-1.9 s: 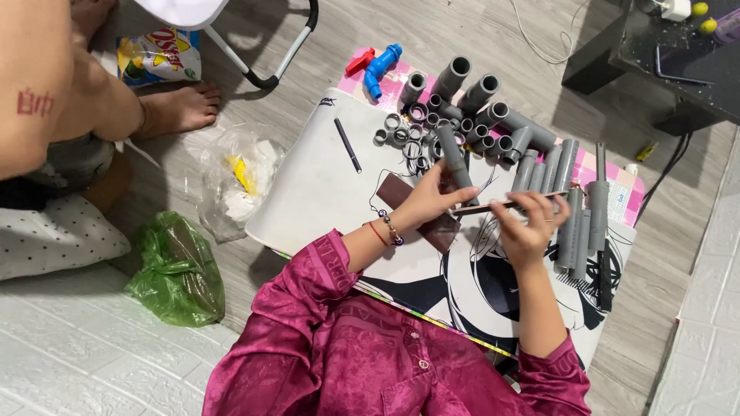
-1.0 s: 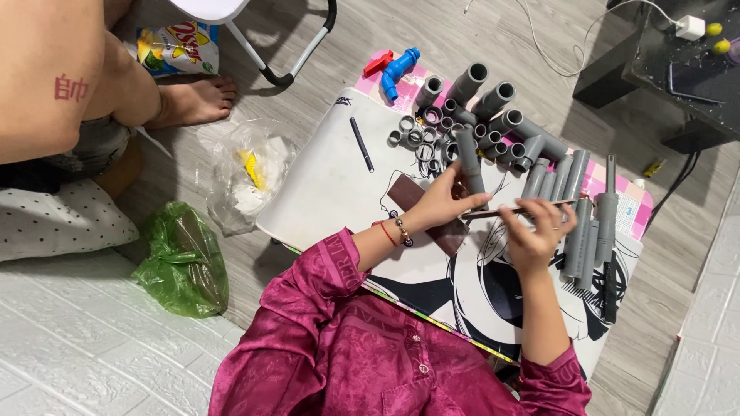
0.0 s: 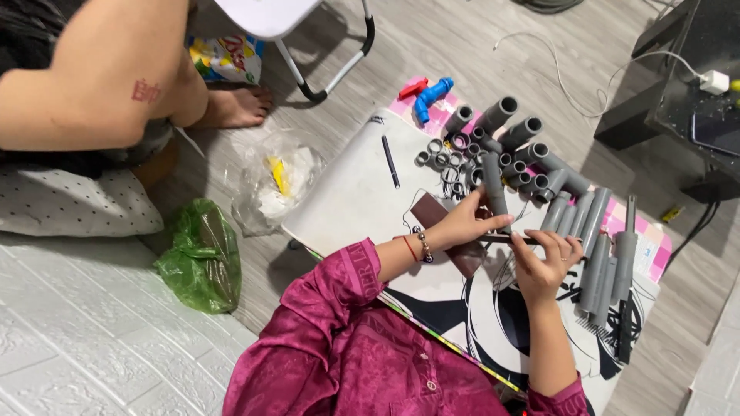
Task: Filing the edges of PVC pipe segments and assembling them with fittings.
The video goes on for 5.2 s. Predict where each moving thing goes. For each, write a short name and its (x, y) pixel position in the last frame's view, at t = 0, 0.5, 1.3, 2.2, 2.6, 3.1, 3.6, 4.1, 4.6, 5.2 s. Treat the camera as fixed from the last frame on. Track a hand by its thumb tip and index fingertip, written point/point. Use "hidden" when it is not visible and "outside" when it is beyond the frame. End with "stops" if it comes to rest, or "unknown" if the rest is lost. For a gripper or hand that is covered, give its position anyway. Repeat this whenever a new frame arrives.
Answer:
grey PVC pipe segment: (496, 192) (494, 187) (495, 188) (492, 186) (478, 188) (383, 191) (376, 176) (372, 171) (506, 200) (511, 209)
long black nail file: (527, 239) (540, 240) (531, 240) (529, 243) (509, 240) (440, 211) (428, 189) (422, 187) (543, 244) (551, 256)
black smartphone: hidden hidden hidden hidden hidden (636, 299) (559, 286) (553, 306) outside outside
left hand: (510, 218)/(500, 199) (504, 216)/(497, 199) (511, 217)/(500, 196) (503, 210)/(495, 195) (499, 216)/(473, 196) (412, 214)/(394, 198) (403, 196)/(388, 181) (399, 193)/(382, 176) (522, 231)/(513, 211) (530, 239)/(518, 224)
right hand: (513, 236)/(510, 234) (529, 233)/(526, 232) (517, 232)/(515, 236) (516, 232)/(511, 234) (500, 240)/(501, 232) (577, 210)/(578, 194) (559, 298)/(568, 283) (538, 324)/(571, 301) outside outside

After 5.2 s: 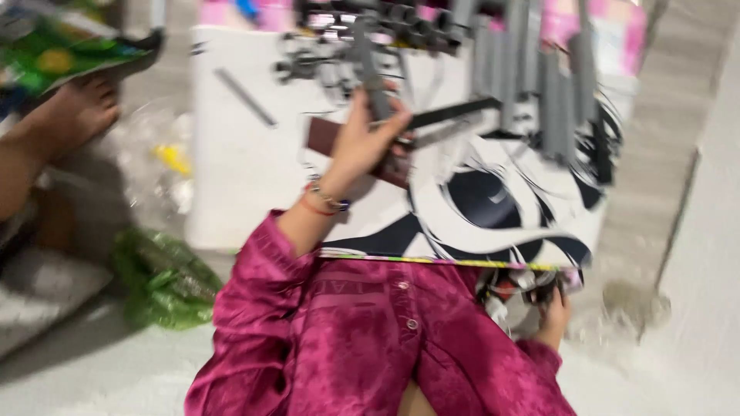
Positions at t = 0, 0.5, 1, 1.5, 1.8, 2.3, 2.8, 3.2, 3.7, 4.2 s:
grey PVC pipe segment: (371, 79) (330, 89) stops
long black nail file: (447, 113) (409, 123) (408, 126) (409, 121) stops
black smartphone: (553, 285) (552, 266) (559, 267) (556, 267) (555, 265) (558, 263) (552, 271) (557, 270) (555, 268) (553, 266)
left hand: (409, 108)/(393, 90) (370, 126)/(353, 100) (368, 129)/(352, 104) (368, 124)/(352, 97) stops
right hand: (556, 280)/(561, 284) (549, 278)/(552, 276) (549, 259)/(575, 283) (562, 278)/(562, 276) (556, 275)/(561, 273) (553, 272)/(560, 269) (559, 271)/(559, 281) (562, 278)/(564, 280) (565, 270)/(561, 277) (563, 277)/(564, 274)

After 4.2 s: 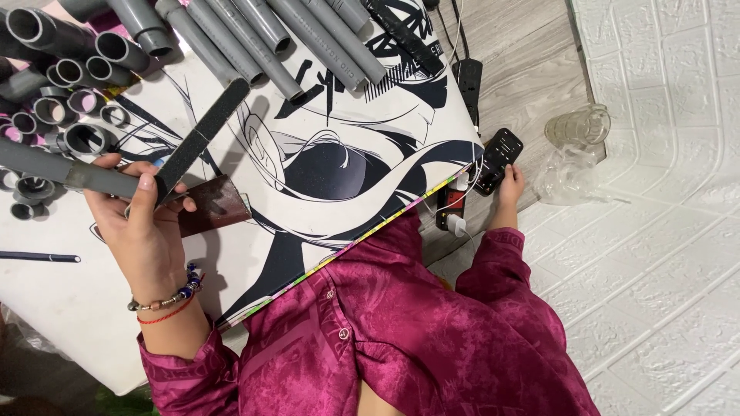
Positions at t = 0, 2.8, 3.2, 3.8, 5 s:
grey PVC pipe segment: (69, 172) (90, 134) (85, 139) (71, 147) (98, 145)
long black nail file: (198, 140) (169, 147) (157, 153) (210, 129) (232, 149)
left hand: (144, 177)/(112, 159) (140, 160)/(118, 129) (132, 167)/(115, 135) (138, 178)/(109, 141) (117, 155)/(125, 141)

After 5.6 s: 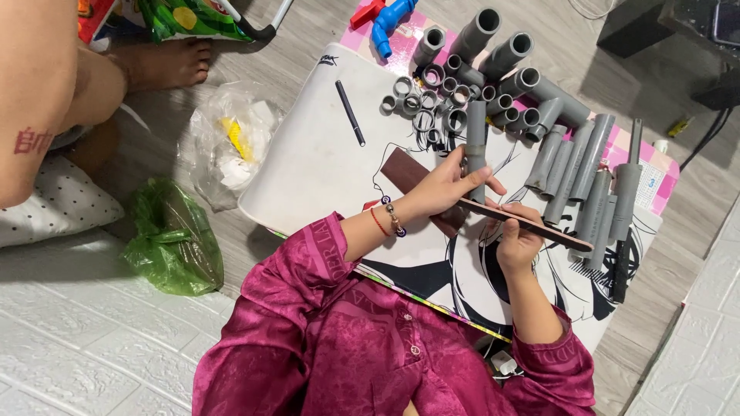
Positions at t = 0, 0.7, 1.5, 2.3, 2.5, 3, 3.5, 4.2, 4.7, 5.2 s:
grey PVC pipe segment: (476, 150) (475, 152) (487, 152) (494, 157) (488, 150) (492, 149) (492, 151) (495, 154) (494, 156) (492, 148)
left hand: (484, 168)/(483, 161) (485, 166)/(483, 160) (494, 193)/(501, 156) (489, 201)/(496, 155) (489, 195)/(499, 151) (489, 194)/(500, 147) (490, 197)/(501, 152) (492, 199)/(499, 157) (490, 200)/(496, 159) (493, 196)/(499, 151)
right hand: (510, 222)/(504, 207) (514, 222)/(509, 204) (511, 223)/(508, 203) (513, 224)/(510, 205) (520, 223)/(517, 201) (513, 222)/(515, 197) (513, 225)/(515, 199) (512, 222)/(513, 195) (509, 222)/(510, 196) (517, 221)/(521, 193)

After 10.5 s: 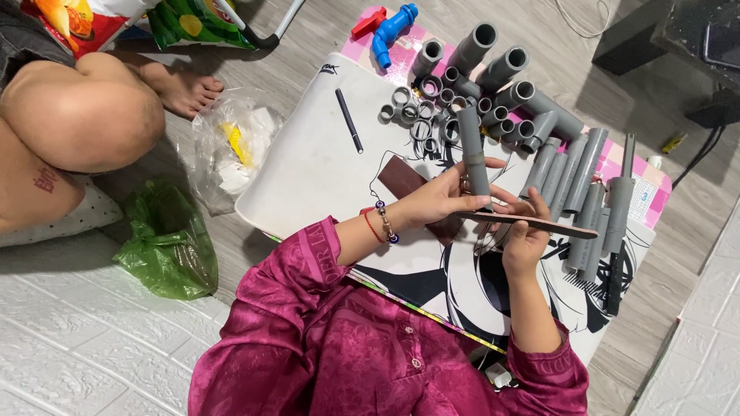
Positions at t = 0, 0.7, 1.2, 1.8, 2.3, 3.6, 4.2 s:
grey PVC pipe segment: (474, 158) (473, 163) (400, 91) (393, 79) (475, 152) (513, 191) (505, 180)
left hand: (487, 199)/(502, 162) (488, 202)/(506, 167) (426, 117)/(433, 83) (395, 87)/(418, 78) (488, 196)/(497, 144) (487, 200)/(496, 178) (485, 199)/(492, 171)
right hand: (521, 226)/(530, 188) (531, 227)/(535, 188) (545, 216)/(533, 193) (533, 205)/(514, 192) (510, 213)/(506, 209) (519, 221)/(511, 214) (519, 223)/(512, 215)

